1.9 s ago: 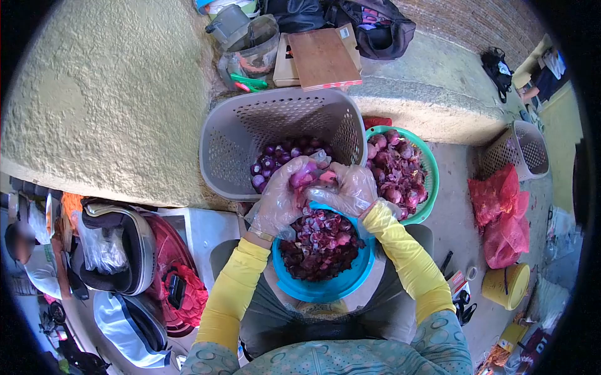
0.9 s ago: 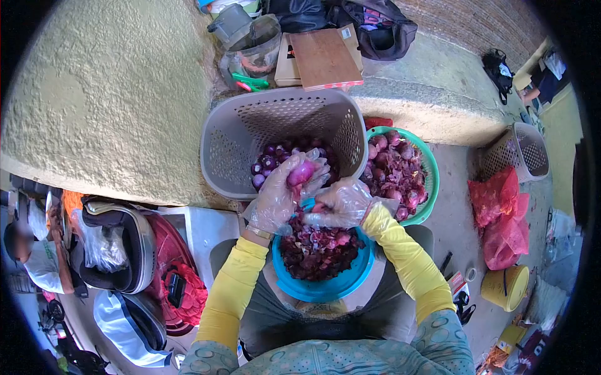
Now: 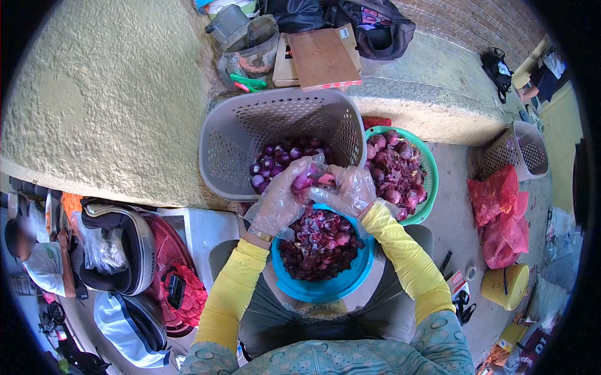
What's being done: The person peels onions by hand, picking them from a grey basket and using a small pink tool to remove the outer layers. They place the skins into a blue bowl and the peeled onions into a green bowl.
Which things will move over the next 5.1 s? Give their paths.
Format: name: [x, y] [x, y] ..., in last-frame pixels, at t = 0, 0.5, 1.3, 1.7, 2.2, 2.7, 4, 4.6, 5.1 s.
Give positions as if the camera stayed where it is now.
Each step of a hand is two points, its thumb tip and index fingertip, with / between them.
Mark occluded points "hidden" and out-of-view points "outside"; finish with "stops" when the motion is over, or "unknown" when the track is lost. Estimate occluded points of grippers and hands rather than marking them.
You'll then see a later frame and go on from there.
red onion: [304, 178] [300, 173] [308, 175] [318, 168] [332, 162] [319, 171] [317, 176] [318, 176] [324, 172]
small pink-handled knife: [326, 178] [319, 195] [328, 174] [334, 171] [348, 164] [340, 191] [337, 194] [337, 187] [342, 172]
left hand: [304, 167]/[315, 160] [294, 157]/[307, 152] [298, 157]/[316, 154] [282, 156]/[313, 153] [203, 223]/[212, 209] [230, 254]/[233, 248] [239, 297]/[245, 293] [239, 317]/[247, 312] [307, 204]/[289, 146]
right hand: [308, 197]/[324, 178] [307, 209]/[322, 198] [303, 195]/[320, 162] [309, 180]/[316, 158] [327, 165]/[328, 162] [317, 170]/[315, 176] [314, 175]/[314, 176] [313, 177]/[315, 177] [321, 175]/[317, 174]

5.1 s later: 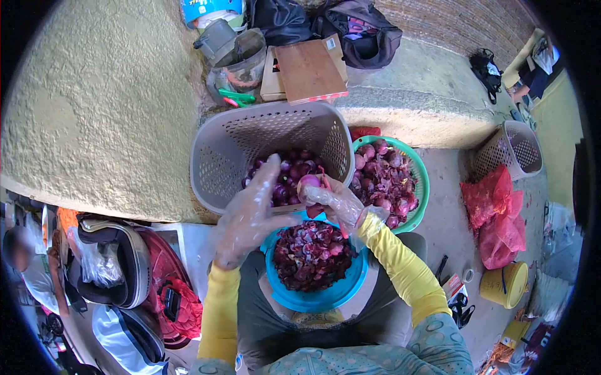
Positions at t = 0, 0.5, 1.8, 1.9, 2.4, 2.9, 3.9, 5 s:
red onion: [310, 187] [308, 189] [280, 180] [288, 181] [296, 185] [298, 185] [283, 186] [288, 189]
small pink-handled knife: [328, 186] [326, 188] [318, 186] [320, 183] [318, 186] [317, 192] [309, 231] [317, 194]
left hand: [294, 218]/[274, 162] [318, 214]/[309, 174] [265, 159]/[290, 149] [272, 160]/[298, 152] [281, 164]/[306, 159] [282, 169]/[309, 164] [264, 164]/[291, 165] [285, 172]/[298, 167]
right hand: [307, 190]/[304, 188] [303, 196]/[299, 186] [300, 208]/[316, 190] [299, 205]/[315, 187] [299, 204]/[309, 175] [301, 202]/[313, 190] [298, 255]/[316, 237] [297, 222]/[311, 205]

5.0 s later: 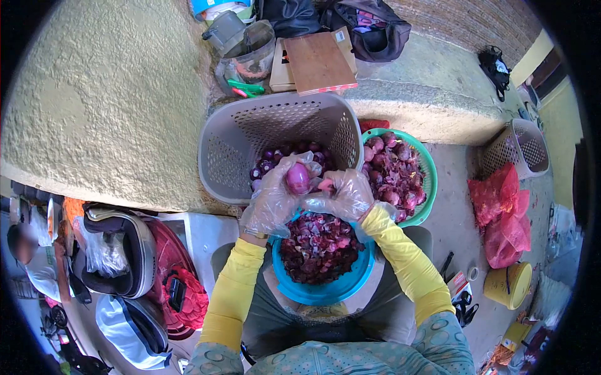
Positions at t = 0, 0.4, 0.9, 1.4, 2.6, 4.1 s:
small pink-handled knife: [326, 184] [326, 184] [317, 202] [318, 210] [317, 208] [329, 203]
left hand: [294, 160]/[307, 156] [302, 163]/[315, 162] [289, 156]/[310, 155] [281, 156]/[299, 154] [275, 151]/[295, 155] [273, 151]/[296, 153]
right hand: [306, 211]/[320, 194] [307, 202]/[322, 189] [305, 218]/[320, 205] [310, 232]/[322, 210] [310, 221]/[319, 208] [316, 219]/[333, 205]

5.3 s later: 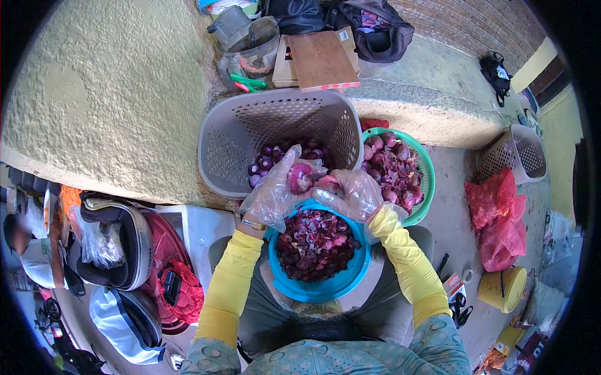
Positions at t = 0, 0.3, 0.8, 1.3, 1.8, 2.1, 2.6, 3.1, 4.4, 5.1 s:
red onion: [300, 177] [296, 183] [297, 193] [298, 197] [304, 183] [306, 183] [306, 184] [306, 184] [302, 177] [299, 175]
left hand: [308, 172]/[302, 151] [298, 155]/[316, 165] [307, 175]/[318, 177] [315, 189]/[317, 195] [312, 176]/[308, 158] [307, 171]/[320, 161] [320, 204]/[314, 156] [307, 163]/[322, 166] [292, 155]/[301, 154] [295, 160]/[299, 152]
right hand: [317, 197]/[330, 185] [322, 192]/[322, 193] [330, 192]/[329, 196] [336, 178]/[336, 192] [319, 203]/[330, 181] [315, 205]/[332, 183] [317, 199]/[332, 181] [315, 198]/[333, 183] [311, 196]/[330, 183] [308, 191]/[325, 181]

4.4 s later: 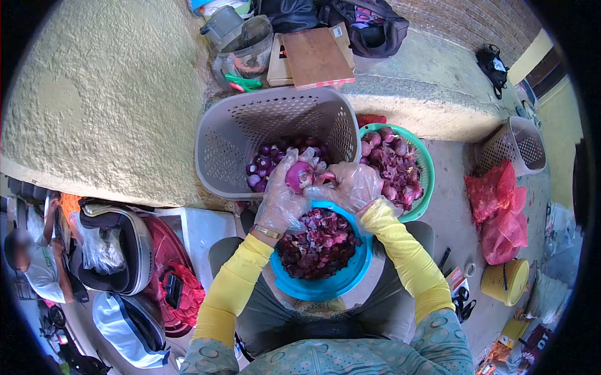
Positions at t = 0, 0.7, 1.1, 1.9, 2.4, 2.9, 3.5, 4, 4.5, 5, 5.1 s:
red onion: [300, 176] [296, 174] [294, 172] [299, 171] [288, 166] [288, 168] [301, 174] [287, 166] stops
small pink-handled knife: [326, 175] [324, 175] [321, 176] [325, 174] [320, 205] [320, 198] [325, 182] [317, 225] [326, 178] [312, 175] [310, 174]
left hand: [288, 154]/[297, 152] [292, 159]/[295, 150] [286, 156]/[296, 151] [282, 150]/[300, 146] [263, 145]/[286, 140] [277, 148]/[293, 145] [291, 153]/[307, 155] [274, 145]/[294, 142] [276, 147]/[295, 143] stops
right hand: [309, 194]/[327, 181] [306, 189]/[323, 179] [302, 185]/[316, 187] [308, 176]/[315, 184] [306, 215]/[319, 212] [305, 224]/[320, 208] [307, 191]/[319, 188] [308, 244]/[323, 231] [310, 194]/[324, 184] [317, 182]/[312, 162] [316, 183]/[307, 159]

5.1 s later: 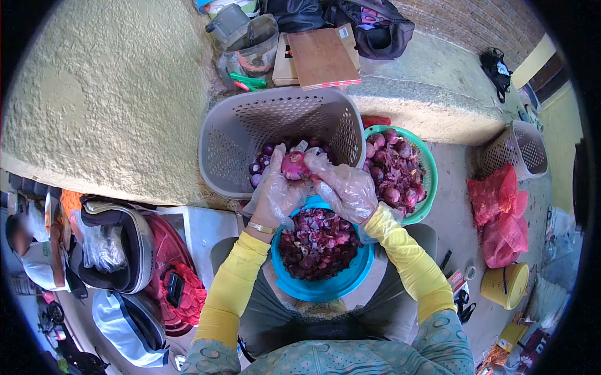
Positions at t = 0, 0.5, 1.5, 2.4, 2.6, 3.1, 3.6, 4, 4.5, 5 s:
red onion: [295, 166] [296, 167] [281, 160] [309, 179] [311, 181] [309, 180] [300, 172] stops
small pink-handled knife: [316, 175] [313, 172] [320, 217] [334, 180] [333, 182] [329, 187] [316, 223] [326, 195] [330, 191] [332, 172]
left hand: [278, 146]/[305, 145] [279, 146]/[307, 146] [259, 140]/[287, 141] [297, 150]/[320, 166] [299, 150]/[324, 165] [299, 152]/[319, 160] [283, 145]/[303, 146] [284, 145]/[307, 153] [294, 148]/[312, 152] [308, 165]/[306, 151]
right hand: [322, 185]/[313, 160] [321, 188]/[308, 163] [324, 223]/[319, 215] [318, 197]/[335, 181] [316, 198]/[329, 179] [315, 194]/[329, 192] [305, 244]/[324, 230] [313, 217]/[326, 200] [317, 201]/[323, 193] [320, 181]/[324, 173]

